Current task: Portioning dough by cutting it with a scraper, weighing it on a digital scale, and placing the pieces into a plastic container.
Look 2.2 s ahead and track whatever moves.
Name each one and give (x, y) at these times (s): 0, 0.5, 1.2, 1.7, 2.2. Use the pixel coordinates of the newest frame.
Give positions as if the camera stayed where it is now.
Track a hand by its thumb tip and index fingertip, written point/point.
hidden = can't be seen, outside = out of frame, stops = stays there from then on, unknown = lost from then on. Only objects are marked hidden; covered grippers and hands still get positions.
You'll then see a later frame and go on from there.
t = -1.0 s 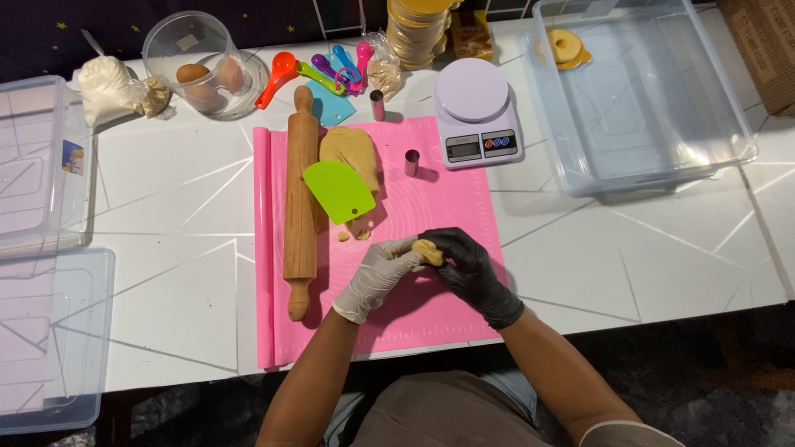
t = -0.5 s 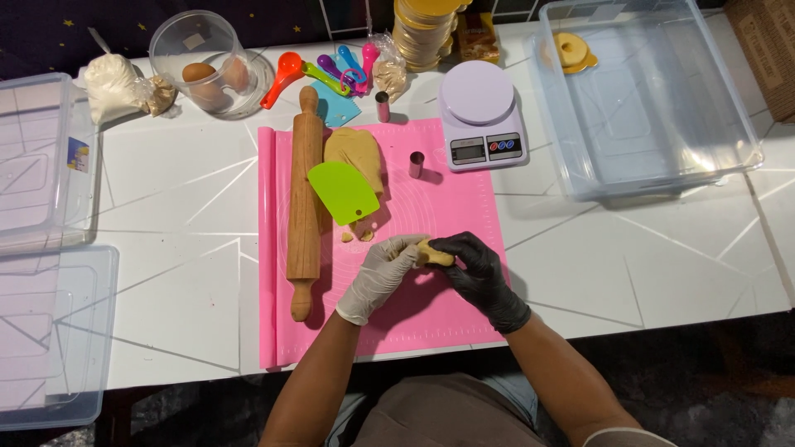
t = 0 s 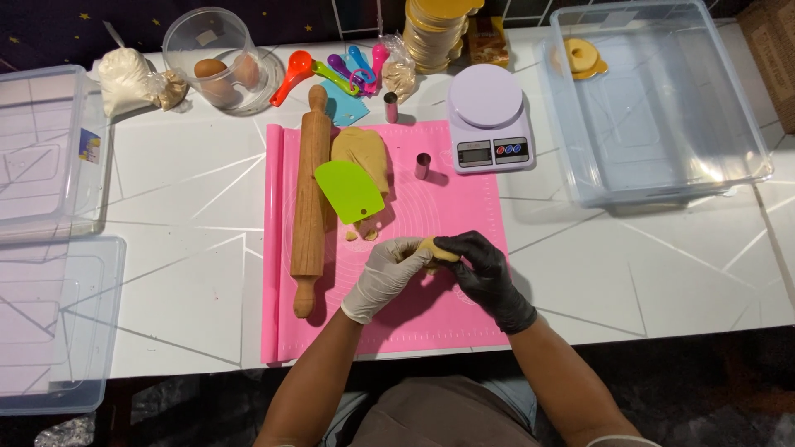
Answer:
small piece of yellow dough: (437, 251) (431, 257) (428, 253) (422, 247) (420, 245)
left hand: (438, 247)/(441, 246) (431, 250)/(435, 248) (432, 257)/(429, 235) (439, 251)/(433, 233) (427, 252)/(418, 228)
right hand: (438, 258)/(437, 243) (430, 273)/(430, 232) (438, 258)/(431, 243) (428, 258)/(427, 237) (426, 258)/(426, 233)

